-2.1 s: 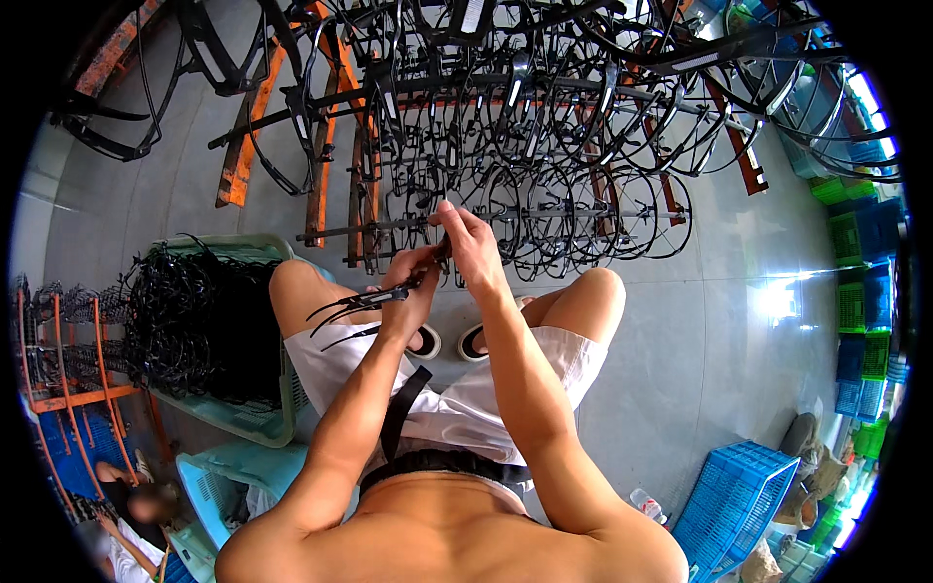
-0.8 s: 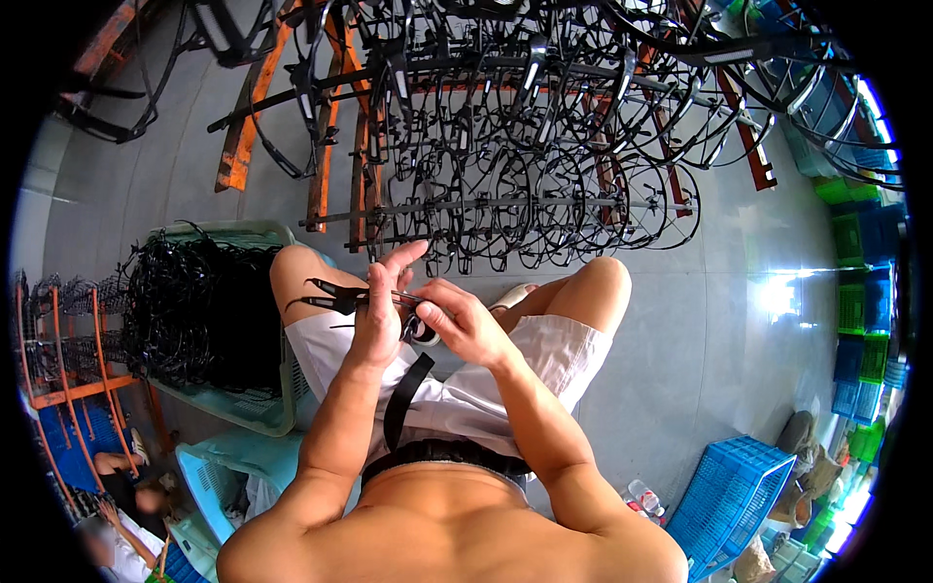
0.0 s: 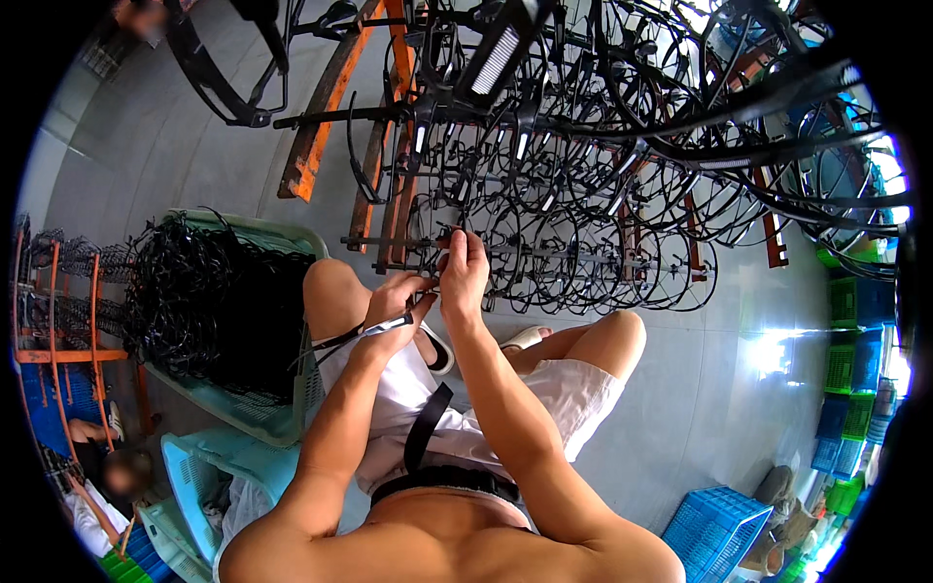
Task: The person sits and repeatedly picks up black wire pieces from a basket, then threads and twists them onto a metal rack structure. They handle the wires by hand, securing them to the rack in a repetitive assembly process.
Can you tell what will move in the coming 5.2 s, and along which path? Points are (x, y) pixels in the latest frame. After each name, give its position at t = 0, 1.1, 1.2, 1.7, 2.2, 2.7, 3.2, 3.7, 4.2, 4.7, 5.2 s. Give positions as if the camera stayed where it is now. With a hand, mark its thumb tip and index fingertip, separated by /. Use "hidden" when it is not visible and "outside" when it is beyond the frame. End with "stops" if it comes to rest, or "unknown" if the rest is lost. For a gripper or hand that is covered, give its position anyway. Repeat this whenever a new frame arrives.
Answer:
orange metal rack: (532, 146) (532, 146) (532, 146) (532, 146) (550, 68) (552, 67) (559, 79) (536, 7) outside (465, 28) (491, 49)
left hand: (430, 293)/(430, 282) (430, 274)/(431, 267) (429, 274)/(431, 269) (243, 322)/(242, 323) (287, 136)/(283, 110) (314, 156)/(308, 141) (311, 141)/(313, 132) (271, 35)/(253, 44) (316, 268)/(317, 260) (377, 245)/(372, 246) (429, 268)/(432, 257)
right hand: (457, 233)/(448, 232) (453, 269)/(447, 253) (453, 267)/(447, 250) (582, 370)/(570, 355) (748, 205)/(758, 191) (768, 253)/(764, 242) (760, 248)/(763, 237) (714, 178)/(717, 163) (485, 84)/(495, 66) (451, 56)/(458, 20) (685, 79)/(687, 79)

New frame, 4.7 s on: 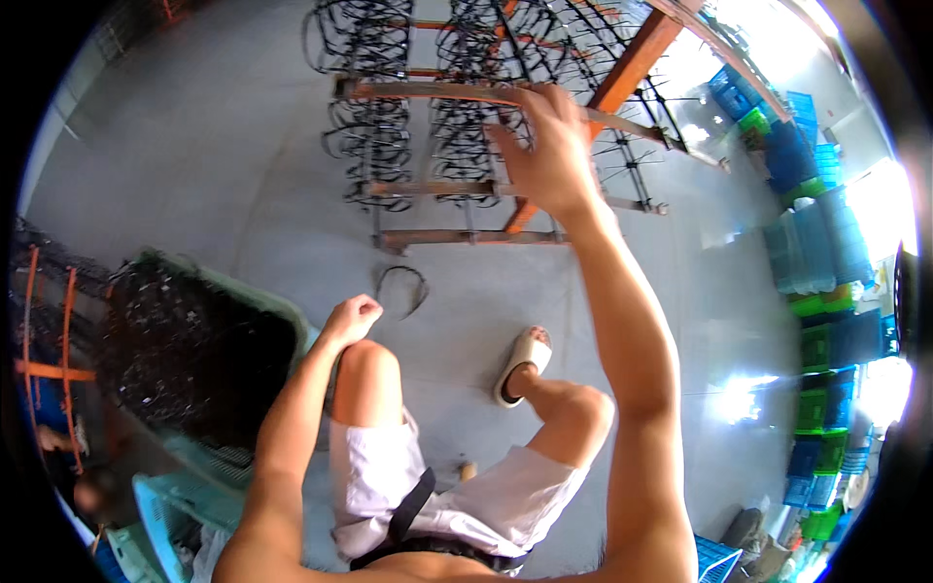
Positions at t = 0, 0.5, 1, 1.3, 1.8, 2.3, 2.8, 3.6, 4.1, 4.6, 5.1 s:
orange metal rack: (488, 80) (510, 101) (552, 50) outside (632, 31) outside outside outside (611, 11) (612, 37) (597, 62)
black U-shaped wire band: (404, 286) (404, 286) (463, 309) (240, 407) hidden hidden hidden hidden hidden hidden hidden
left hand: (379, 310)/(372, 309) (421, 327)/(424, 315) (459, 356)/(460, 346) (291, 434)/(291, 420) (476, 262)/(460, 238) (432, 196)/(423, 209) (360, 150)/(356, 158) (367, 449)/(377, 453) (374, 442)/(380, 440) (364, 446)/(365, 438) (357, 352)/(368, 332)
right hand: (502, 132)/(517, 91) (707, 169)/(707, 167) (690, 221)/(703, 230) (650, 234)/(668, 253) (582, 191)/(577, 218) (758, 214)/(767, 221) (760, 243)/(761, 251) (770, 274)/(772, 288) (775, 274)/(778, 285) (776, 277)/(779, 289) (751, 225)/(736, 224)

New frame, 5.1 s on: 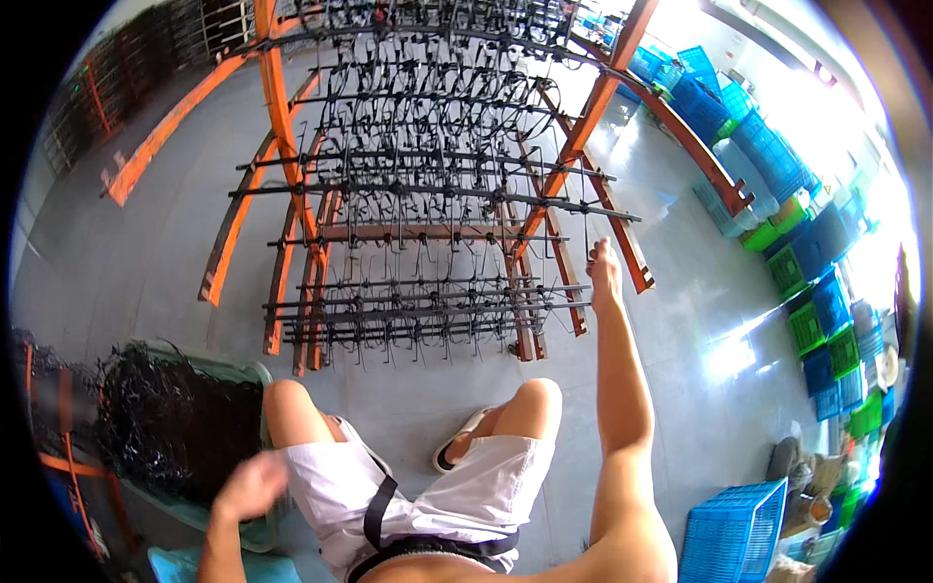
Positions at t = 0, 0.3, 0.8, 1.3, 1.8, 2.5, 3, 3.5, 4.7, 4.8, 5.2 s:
black rod with hooks: (437, 191) (437, 189) (485, 330) (563, 471) (595, 471) (618, 443) stops
pair of black rods with hooks: (430, 303) (430, 303) (430, 303) (430, 303) (430, 303) (428, 317) (461, 371) (532, 430) (582, 427) stops
left hand: (284, 443)/(292, 430) (253, 182)/(272, 199) (222, 274)/(303, 251) (591, 394)/(579, 403) (308, 337)/(318, 343) (259, 307)/(283, 313) (266, 301)/(283, 291) (525, 317)/(527, 325) (473, 369)/(474, 374) (480, 372)/(485, 376) (485, 384)/(492, 373)
right hand: (602, 238)/(593, 241) (610, 194)/(596, 199) (712, 391)/(701, 384) (585, 573)/(581, 574) (608, 550)/(598, 552) (576, 298)/(559, 292) (619, 383)/(612, 372) (585, 537)/(584, 530) (519, 495)/(515, 497) (522, 470)/(517, 471) (522, 437)/(516, 437)

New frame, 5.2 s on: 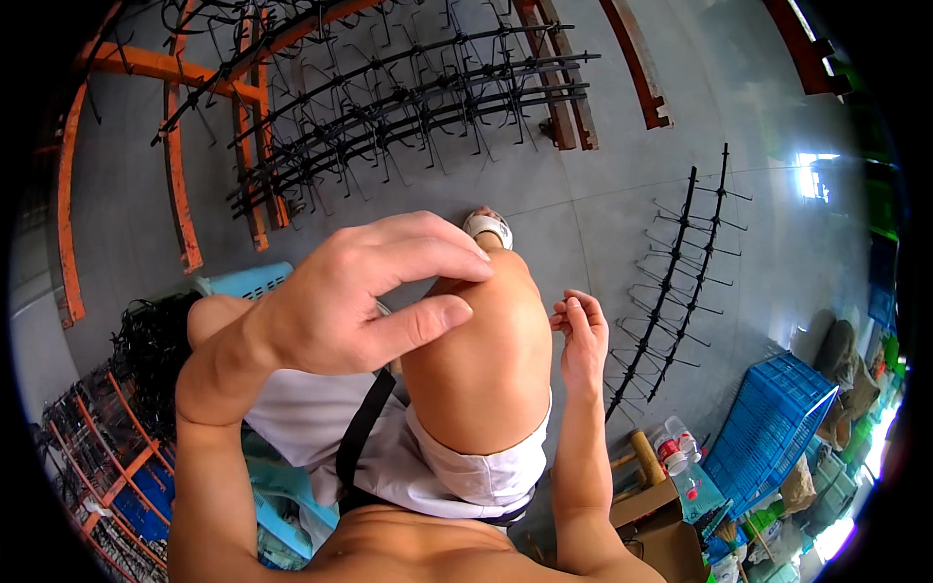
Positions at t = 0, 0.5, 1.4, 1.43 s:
left hand: (457, 310)/(479, 272) (473, 324)/(488, 274) (181, 143)/(206, 142) (180, 131)/(208, 131)
right hand: (575, 298)/(566, 293) (567, 304)/(557, 299) outside outside

